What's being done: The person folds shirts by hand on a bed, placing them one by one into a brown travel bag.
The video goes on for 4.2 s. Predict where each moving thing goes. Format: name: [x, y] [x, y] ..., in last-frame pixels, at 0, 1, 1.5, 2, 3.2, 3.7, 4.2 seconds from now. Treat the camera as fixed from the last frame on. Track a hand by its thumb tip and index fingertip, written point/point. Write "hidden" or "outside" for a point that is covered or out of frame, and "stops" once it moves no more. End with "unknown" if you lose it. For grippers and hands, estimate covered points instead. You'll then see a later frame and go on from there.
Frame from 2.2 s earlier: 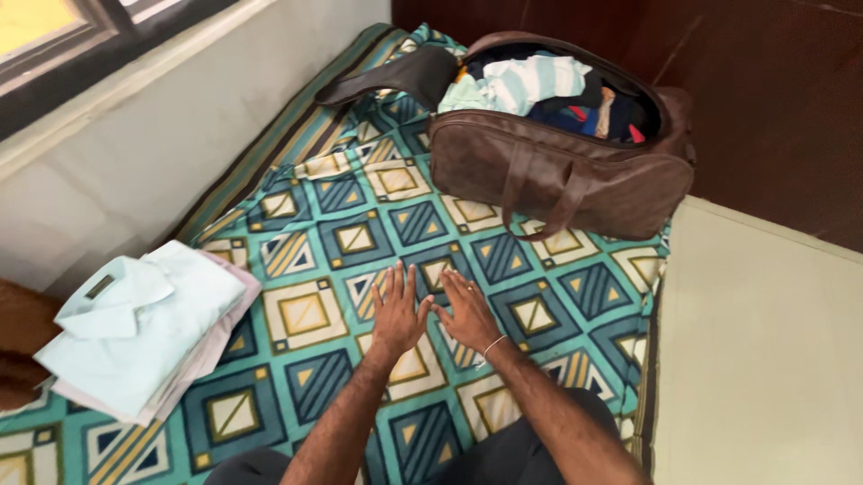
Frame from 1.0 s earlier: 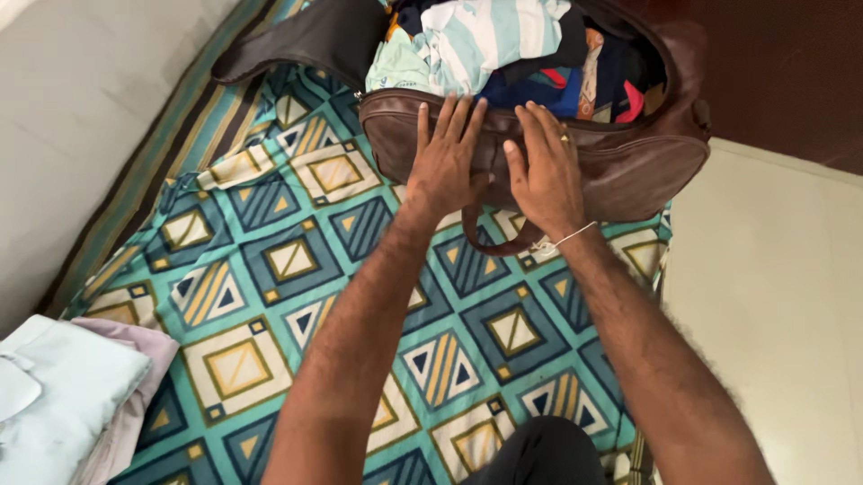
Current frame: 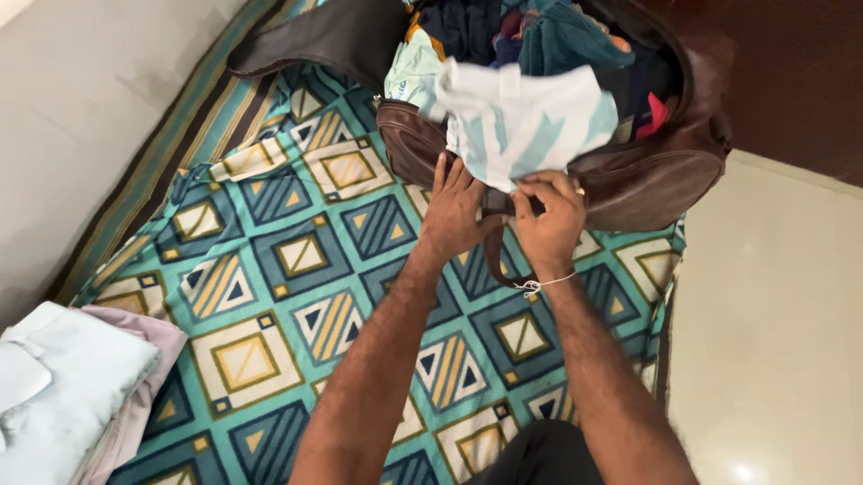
teal and white striped baby shirt: [526, 124] [561, 344] [435, 407] [384, 432] outside [350, 468] [344, 458]
small black shorts: hidden [522, 220] [499, 278] stops
left hand: [506, 221]/[490, 163] [446, 371]/[477, 370] [385, 454]/[381, 456] outside/[367, 472] outside [298, 370]/[271, 338] [326, 398]/[321, 389]
right hand: [521, 189]/[522, 182] [560, 326]/[574, 297] [476, 373]/[440, 365] [383, 449]/[374, 432] [392, 459]/[381, 415] [446, 369]/[452, 352] [355, 394]/[358, 390]

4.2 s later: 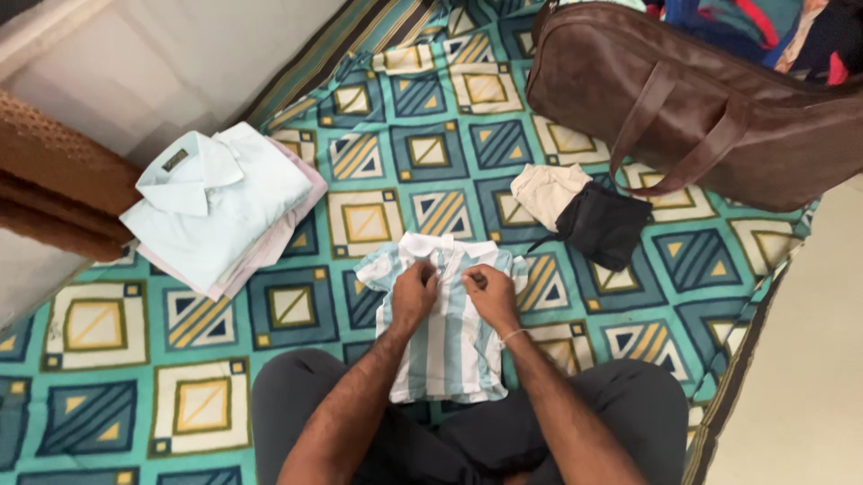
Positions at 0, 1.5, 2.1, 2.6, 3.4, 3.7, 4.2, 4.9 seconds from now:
left hand: [436, 277]/[432, 270] [451, 266]/[449, 266] [453, 268]/[451, 270] [457, 268]/[455, 268] stops

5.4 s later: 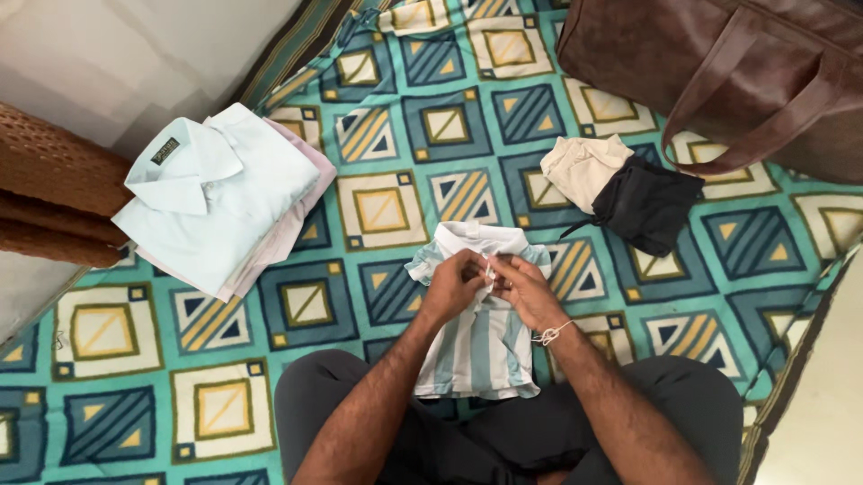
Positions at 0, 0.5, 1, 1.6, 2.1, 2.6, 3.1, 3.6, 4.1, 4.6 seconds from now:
left hand: [487, 279]/[483, 267] [469, 258]/[473, 235] [462, 269]/[447, 265] [465, 255]/[459, 259] [477, 255]/[473, 252] [481, 257]/[478, 253] [482, 262]/[479, 253] [481, 259]/[480, 250] [478, 260]/[475, 248] [475, 263]/[479, 258]

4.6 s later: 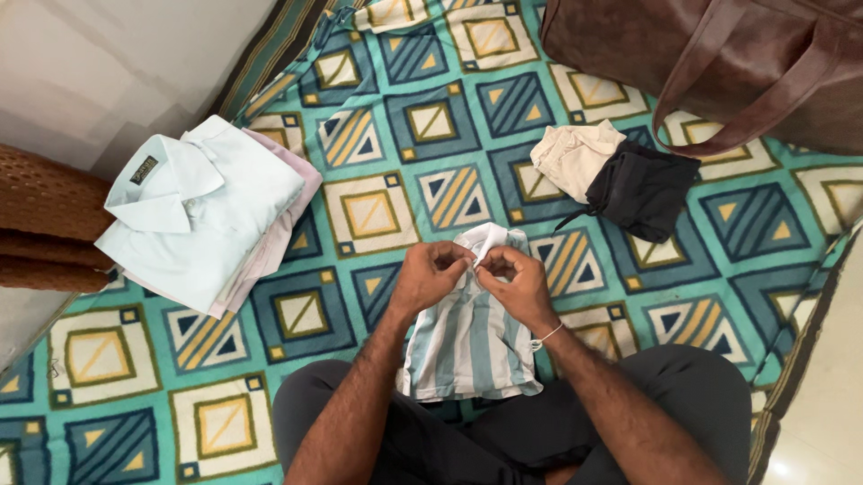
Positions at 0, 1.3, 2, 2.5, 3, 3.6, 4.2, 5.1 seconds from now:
left hand: [466, 263]/[470, 257] [461, 265]/[458, 260] [460, 269]/[452, 264] [465, 270]/[459, 270] [462, 266]/[457, 271] [459, 264]/[459, 274] [455, 259]/[452, 259] [467, 265]/[461, 257]

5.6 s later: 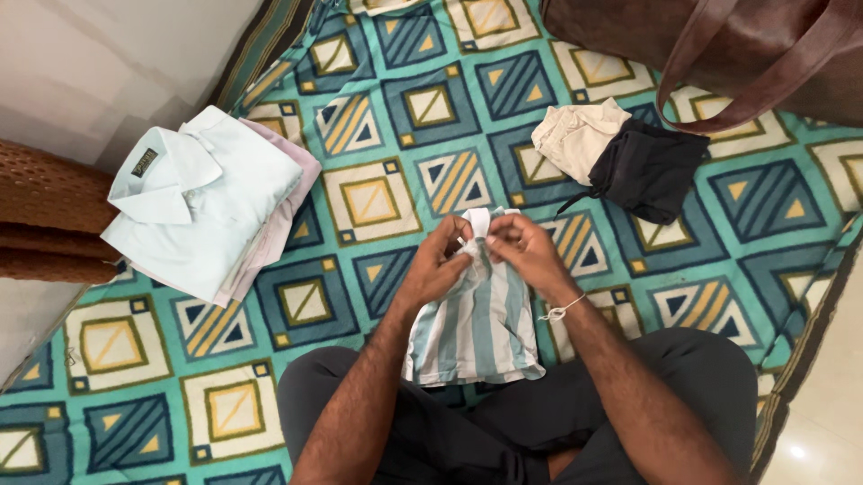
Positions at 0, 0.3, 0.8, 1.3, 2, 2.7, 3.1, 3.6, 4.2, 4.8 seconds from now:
teal and white striped baby shirt: [475, 303] [477, 306] [499, 299] [543, 288] [540, 270] [504, 290] [491, 329] [431, 96] [452, 187] [450, 185]
left hand: [471, 257]/[470, 238] [485, 279]/[491, 218] [450, 253]/[440, 226] [472, 243]/[469, 240] [429, 207]/[424, 182] [373, 306]/[374, 288] [301, 332]/[289, 312] [243, 172]/[223, 158] [381, 276]/[389, 263] [437, 273]/[424, 244]
right hand: [489, 241]/[489, 231] [509, 250]/[496, 210] [552, 236]/[565, 218] [649, 223]/[650, 195] [695, 220]/[698, 205] [709, 242]/[721, 224] [751, 246]/[754, 228] [668, 30]/[668, 16] [581, 218]/[578, 211] [517, 261]/[515, 225]

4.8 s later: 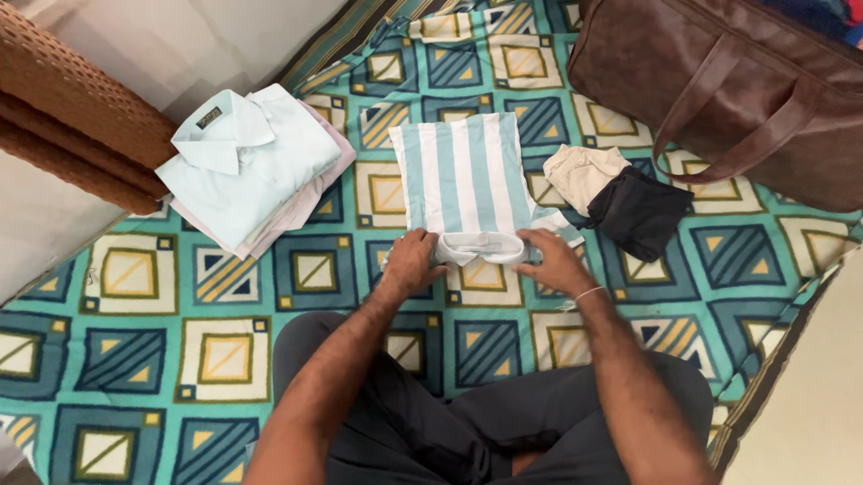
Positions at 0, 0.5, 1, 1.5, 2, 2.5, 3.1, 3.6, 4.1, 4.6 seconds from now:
left hand: [442, 269]/[435, 240] [428, 299]/[433, 288] [410, 259]/[402, 250] [404, 276]/[390, 272] [395, 265]/[386, 255] [393, 266]/[393, 259] [409, 258]/[399, 263] [412, 245]/[411, 252] [402, 270]/[396, 241] [386, 272]/[396, 242]
right hand: [516, 266]/[518, 235] [544, 275]/[524, 262] [556, 248]/[579, 222] [566, 244]/[578, 238] [579, 250]/[583, 244] [405, 295]/[408, 279] [414, 299]/[411, 285] [414, 297]/[414, 285] [415, 298]/[405, 283] [401, 276]/[407, 240]

